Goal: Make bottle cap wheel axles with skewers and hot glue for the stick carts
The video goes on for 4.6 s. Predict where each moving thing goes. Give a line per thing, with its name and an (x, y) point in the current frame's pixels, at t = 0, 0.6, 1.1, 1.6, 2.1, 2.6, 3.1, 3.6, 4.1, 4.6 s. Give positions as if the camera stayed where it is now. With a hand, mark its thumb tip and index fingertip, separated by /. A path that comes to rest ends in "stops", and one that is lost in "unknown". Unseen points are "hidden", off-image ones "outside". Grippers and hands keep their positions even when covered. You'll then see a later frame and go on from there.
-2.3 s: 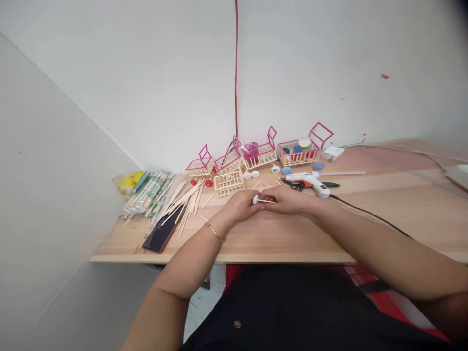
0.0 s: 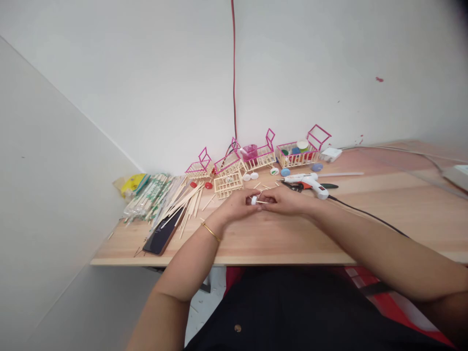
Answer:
skewer axle with two white bottle cap wheels: (263, 202) (262, 200) (262, 200) (262, 200) (262, 197) (261, 179) (264, 181) (259, 191) (256, 193) (255, 193)
left hand: (262, 209)/(262, 196) (258, 207)/(257, 198) (259, 207)/(257, 197) (259, 207)/(257, 197) (259, 204)/(257, 195) (254, 189)/(250, 182) (265, 199)/(263, 184) (263, 193)/(262, 188) (259, 191)/(258, 193) (257, 191)/(255, 194)
right hand: (260, 208)/(267, 208) (262, 203)/(264, 204) (262, 203)/(264, 205) (262, 203)/(264, 205) (263, 195)/(261, 194) (273, 191)/(264, 173) (265, 183)/(267, 188) (257, 194)/(260, 198) (257, 210)/(262, 207) (257, 210)/(261, 206)

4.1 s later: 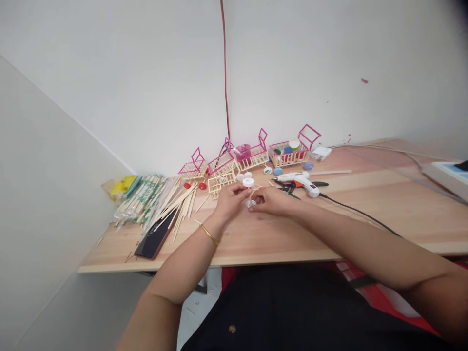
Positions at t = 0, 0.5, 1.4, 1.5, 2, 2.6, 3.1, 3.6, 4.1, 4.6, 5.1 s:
skewer axle with two white bottle cap wheels: (249, 193) (249, 193) (249, 193) (249, 193) (249, 193) (250, 191) (251, 189) (249, 192) (248, 192) (244, 189) (242, 186)
right hand: (251, 210)/(256, 206) (251, 210)/(255, 205) (251, 210)/(254, 205) (251, 210)/(254, 205) (253, 213)/(255, 205) (253, 207)/(254, 204) (254, 205)/(256, 202) (253, 208)/(256, 205) (259, 200)/(256, 198) stops

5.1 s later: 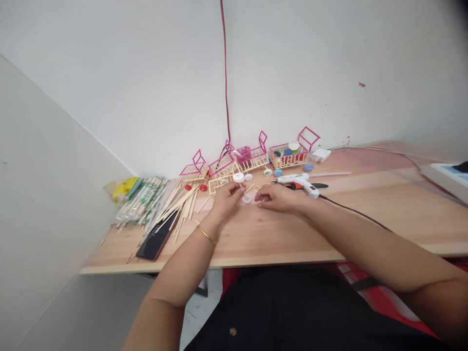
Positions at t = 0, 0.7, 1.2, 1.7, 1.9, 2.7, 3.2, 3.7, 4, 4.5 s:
right hand: (261, 204)/(256, 202) (259, 201)/(260, 206) (260, 207)/(261, 211) (261, 204)/(257, 201) (259, 198)/(255, 199) (248, 242)/(230, 238) (249, 198)/(250, 197) (250, 212)/(246, 190) (250, 215)/(246, 194) (251, 213)/(247, 200)

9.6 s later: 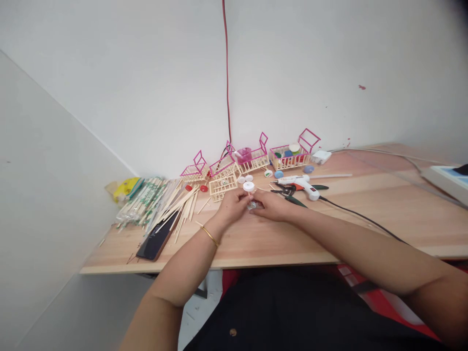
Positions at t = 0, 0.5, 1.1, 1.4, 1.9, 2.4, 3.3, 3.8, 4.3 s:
skewer axle with two white bottle cap wheels: (250, 196) (250, 196) (251, 197) (251, 197) (251, 196) (253, 190) (253, 181) (258, 182) (260, 184)
right hand: (252, 211)/(248, 203) (252, 211)/(248, 203) (252, 211)/(249, 203) (252, 211)/(249, 203) (252, 211)/(249, 204) (251, 207)/(252, 203) (248, 200)/(248, 196) (253, 189)/(248, 187) (253, 189)/(254, 191)

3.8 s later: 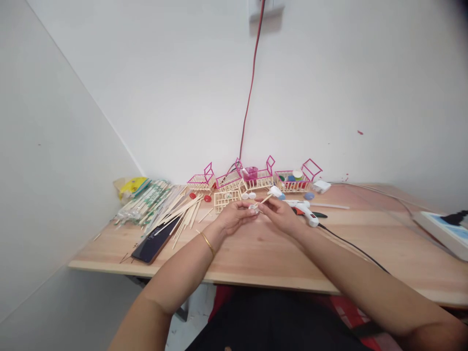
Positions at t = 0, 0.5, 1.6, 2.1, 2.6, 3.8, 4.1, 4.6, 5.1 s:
skewer axle with two white bottle cap wheels: (264, 200) (265, 202) (261, 220) (260, 224) (261, 222) (259, 213) stops
left hand: (257, 212)/(255, 208) (261, 220)/(261, 211) (247, 218)/(254, 208) (249, 225)/(251, 220) (249, 224)/(253, 217) (248, 219)/(249, 212) (247, 220)/(249, 212) (252, 220)/(251, 213) (254, 218)/(253, 217)
right hand: (259, 206)/(254, 203) (259, 206)/(258, 208) (261, 222)/(264, 225) (261, 224)/(264, 228) (262, 215)/(264, 220) (268, 219)/(268, 216) (268, 219)/(268, 216) (268, 218)/(266, 215) (265, 209)/(261, 203)

